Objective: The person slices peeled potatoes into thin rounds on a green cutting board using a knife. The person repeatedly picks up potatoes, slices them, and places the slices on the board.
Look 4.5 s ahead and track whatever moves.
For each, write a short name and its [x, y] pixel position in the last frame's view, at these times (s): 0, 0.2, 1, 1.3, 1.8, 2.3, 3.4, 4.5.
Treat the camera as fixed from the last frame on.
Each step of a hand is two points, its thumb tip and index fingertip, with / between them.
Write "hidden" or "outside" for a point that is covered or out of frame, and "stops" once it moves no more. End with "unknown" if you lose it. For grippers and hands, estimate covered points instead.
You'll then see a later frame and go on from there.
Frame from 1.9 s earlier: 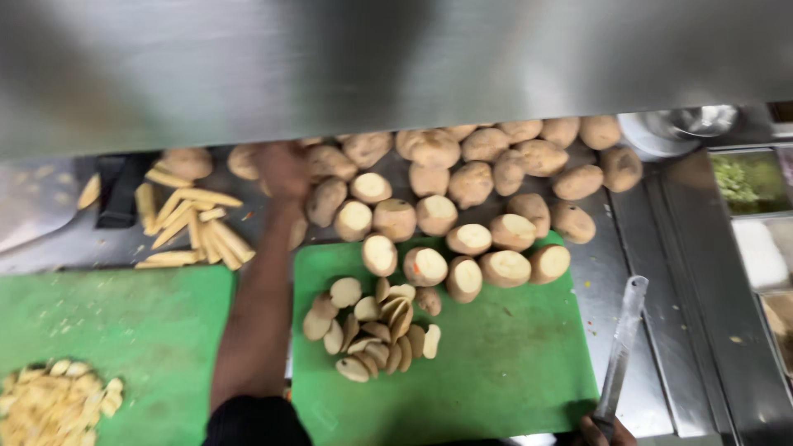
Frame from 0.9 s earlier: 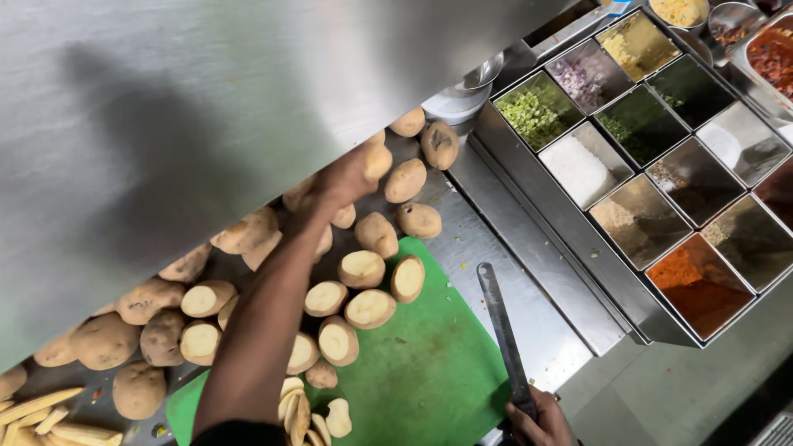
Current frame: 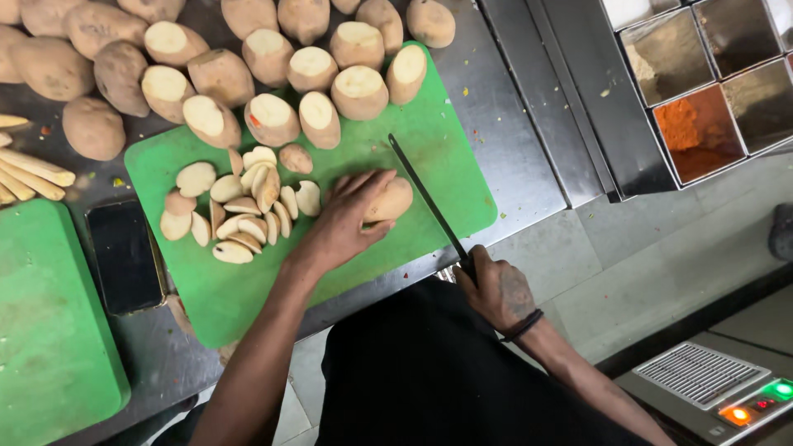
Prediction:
long knife with black handle: [434, 208] [428, 208] [413, 209] [417, 220] [422, 211] [409, 212] [427, 203] [507, 150]
brown potato: [384, 199] [382, 196] [379, 197] [380, 198] [378, 209] [376, 209] [360, 222] [317, 14]
left hand: [392, 227]/[392, 170] [389, 226]/[388, 179] [388, 210]/[387, 181] [390, 209]/[387, 178] [374, 219]/[347, 187] [390, 230]/[383, 194] [381, 239]/[344, 198] [448, 189]/[449, 156]
right hand: [457, 267]/[474, 260] [453, 272]/[471, 268] [442, 283]/[462, 275] [439, 285]/[457, 273] [445, 280]/[460, 272] [443, 288]/[462, 281] [445, 282]/[460, 288] [483, 218]/[482, 230]

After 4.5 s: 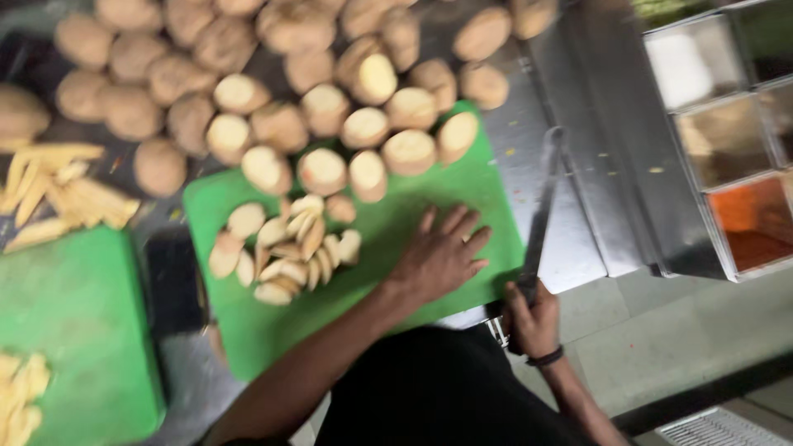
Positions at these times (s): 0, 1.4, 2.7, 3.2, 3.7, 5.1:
long knife with black handle: [541, 217] [539, 232] [539, 241] [538, 233] [526, 231] [530, 229]
large brown potato: [297, 25] [299, 18] [321, 26] stops
brown potato: hidden hidden hidden [278, 58] [370, 172] [455, 51]
left hand: [477, 253]/[482, 221] outside/[297, 10] [306, 25]/[281, 15] [278, 97]/[256, 38] [390, 198]/[355, 148] [451, 80]/[470, 24]

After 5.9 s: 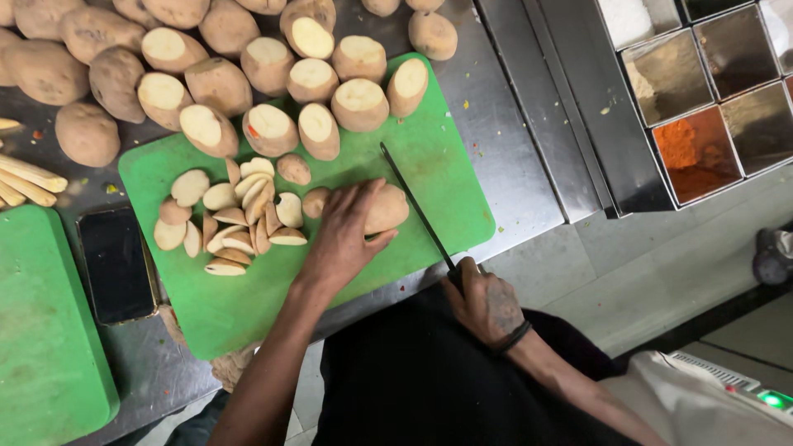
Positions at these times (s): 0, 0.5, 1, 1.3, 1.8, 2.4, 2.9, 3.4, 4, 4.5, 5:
long knife with black handle: [421, 213] [416, 212] [415, 220] [408, 207] [419, 221] [418, 222] [418, 225] [410, 224] [430, 222] [479, 167] [501, 155]
brown potato: [378, 208] [380, 203] [382, 201] [382, 199] [377, 204] [381, 229] [383, 217] [381, 219] [368, 203] [392, 129] [382, 27]
left hand: [397, 234]/[380, 175] [390, 220]/[390, 192] [387, 217]/[387, 187] [387, 214]/[387, 187] [382, 227]/[373, 184] [390, 262]/[381, 210] [392, 243]/[390, 207] [389, 237]/[388, 206] [390, 232]/[367, 186] [412, 161]/[390, 108] [378, 219]/[352, 188]
right hand: [446, 281]/[463, 271] [449, 289]/[466, 275] [450, 298]/[468, 287] [437, 285]/[457, 269] [448, 293]/[462, 286] [445, 293]/[461, 280] [450, 300]/[467, 286] [443, 304]/[461, 288] [454, 302]/[468, 300] [474, 248]/[483, 258] [491, 232]/[491, 240]

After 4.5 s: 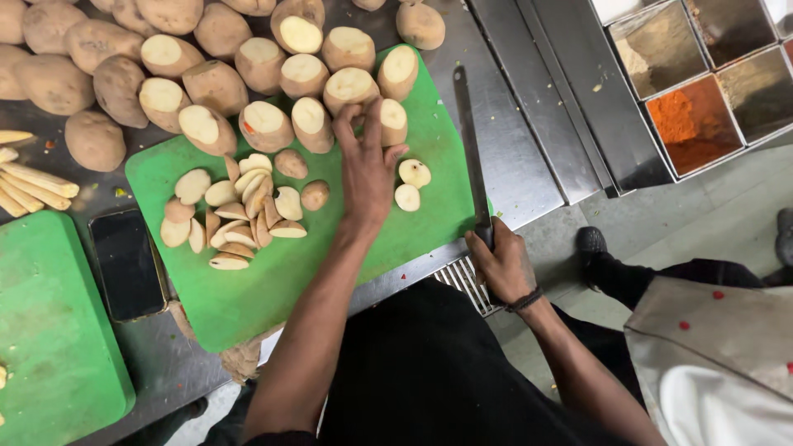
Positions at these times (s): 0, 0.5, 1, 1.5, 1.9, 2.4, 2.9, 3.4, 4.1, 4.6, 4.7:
long knife with black handle: [472, 155] [494, 141] [498, 144] [503, 162] [504, 177] [499, 177] [481, 149] [453, 178] [430, 200] stops
brown potato: [299, 26] [299, 26] [299, 26] [280, 28] [273, 17] stops
brown potato: [389, 123] [369, 27] stops
brown potato: hidden hidden outside outside outside outside [403, 195] stops
potato with trimmed ends: [396, 72] [396, 72] [419, 47] [409, 29] [410, 20] stops
potato with trimmed ends: [351, 92] [351, 92] [352, 68] [324, 33] stops
potato with trimmed ends: [348, 48] [348, 48] [354, 4] outside outside outside outside stops
potato with trimmed ends: [304, 74] [304, 74] [304, 74] [301, 79] [299, 74] [296, 67] [292, 59] stops
potato with trimmed ends: [312, 124] [312, 124] [312, 124] [314, 118] [319, 104] stops
left hand: [403, 151]/[375, 99] [372, 211]/[344, 182] [423, 87]/[418, 46] [412, 32]/outside outside outside [407, 225]/[419, 181] [339, 229]/[337, 197] [411, 224]/[388, 171] [414, 225]/[405, 178] [413, 219]/[407, 179]
right hand: [470, 236]/[480, 246] [487, 219]/[488, 227] [485, 214]/[484, 219] [485, 224]/[485, 224] [486, 220]/[490, 216] [481, 228]/[490, 216] [470, 221]/[477, 228] [460, 256]/[477, 261] [450, 265]/[469, 261] [458, 268]/[476, 263] [461, 273]/[481, 270]

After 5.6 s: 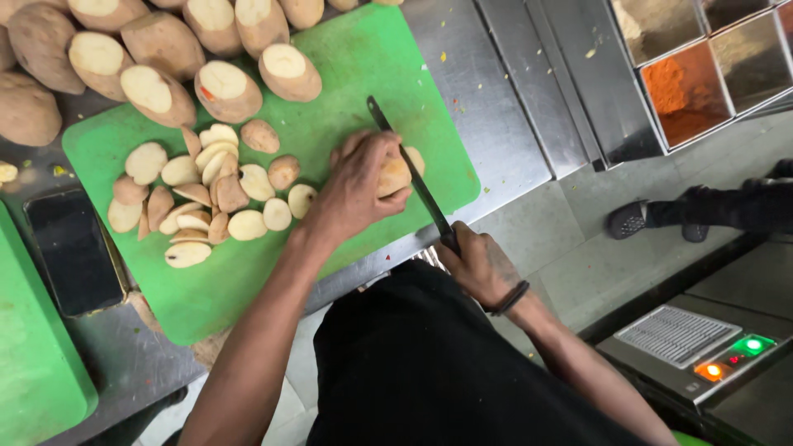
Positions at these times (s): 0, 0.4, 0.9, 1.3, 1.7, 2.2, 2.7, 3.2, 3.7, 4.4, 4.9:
long knife with black handle: [415, 180] [418, 164] [408, 181] [400, 177] [402, 183] [410, 180] [481, 97] [483, 93] [494, 98] [473, 82] [411, 167]
brown potato: [388, 173] [375, 174] [377, 180] [374, 180] [375, 175] [359, 218] [360, 37] [346, 30] stops
brown potato: outside outside outside outside outside outside outside outside outside [377, 169] [376, 169]
left hand: [405, 195]/[395, 151] [383, 189]/[348, 152] [393, 204]/[385, 163] [387, 201]/[382, 160] [385, 201]/[381, 154] [369, 239]/[352, 192] [364, 47]/outside [343, 177]/[331, 167] outside [387, 162]/[376, 109] [392, 198]/[388, 142]
right hand: [439, 248]/[454, 248] [440, 241]/[456, 251] [448, 257]/[468, 248] [432, 251]/[452, 232] [429, 250]/[447, 235] [444, 246]/[449, 259] [472, 174]/[469, 188] [480, 172]/[475, 184] [486, 169]/[478, 180] [465, 170]/[462, 177] [441, 237]/[461, 228]

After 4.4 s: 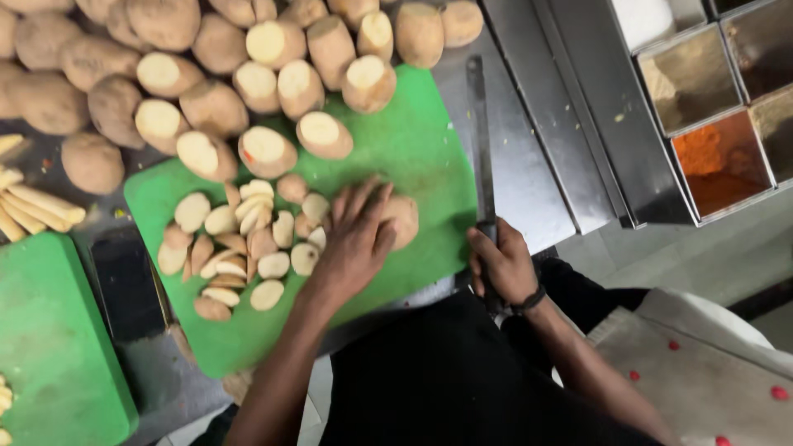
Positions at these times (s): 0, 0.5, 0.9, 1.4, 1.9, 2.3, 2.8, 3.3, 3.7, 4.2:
long knife with black handle: [483, 151] [421, 229] [417, 237] [406, 221] [401, 210] [424, 250] [428, 230] [409, 246] [405, 243] [412, 247]
brown potato: [392, 222] [384, 233] [383, 233] [382, 230] [383, 226] [388, 243] [383, 246] [380, 244] [376, 245] [375, 256]
left hand: [396, 227]/[387, 180] [400, 261]/[396, 212] [397, 250]/[394, 213] [395, 247]/[390, 211] [394, 245]/[389, 212] [395, 274]/[389, 220] [387, 277]/[376, 219] [393, 261]/[388, 223] [389, 262]/[385, 225] [387, 280]/[377, 230]
right hand: [473, 234]/[471, 239] [447, 299]/[467, 291] [446, 317]/[470, 313] [430, 299]/[450, 297] [424, 292]/[444, 289] [446, 321]/[452, 329] [457, 298]/[461, 314] [442, 325]/[463, 320] [436, 324]/[454, 311] [435, 321]/[447, 327]

